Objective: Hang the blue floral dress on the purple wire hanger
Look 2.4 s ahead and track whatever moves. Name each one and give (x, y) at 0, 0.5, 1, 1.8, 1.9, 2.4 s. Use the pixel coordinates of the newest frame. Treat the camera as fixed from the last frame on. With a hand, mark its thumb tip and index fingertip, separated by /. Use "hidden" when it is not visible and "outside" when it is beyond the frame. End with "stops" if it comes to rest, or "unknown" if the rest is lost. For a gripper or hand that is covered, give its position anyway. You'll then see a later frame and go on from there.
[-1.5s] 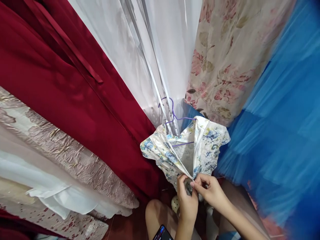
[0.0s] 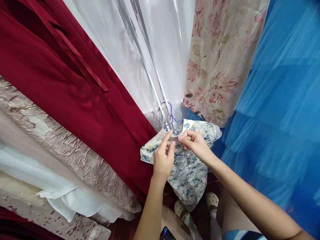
blue floral dress: (185, 160) (188, 153) (192, 159) (207, 168) (202, 183) (205, 195)
left hand: (174, 145)/(173, 134) (160, 130)/(162, 130) (154, 151)/(154, 153) (203, 165)/(208, 168) (197, 164)/(200, 163) (179, 198)/(174, 202)
right hand: (179, 137)/(183, 142) (180, 145)/(187, 150) (191, 165)/(197, 171) (202, 160)/(192, 167) (200, 160)/(188, 170) (218, 166)/(209, 168)

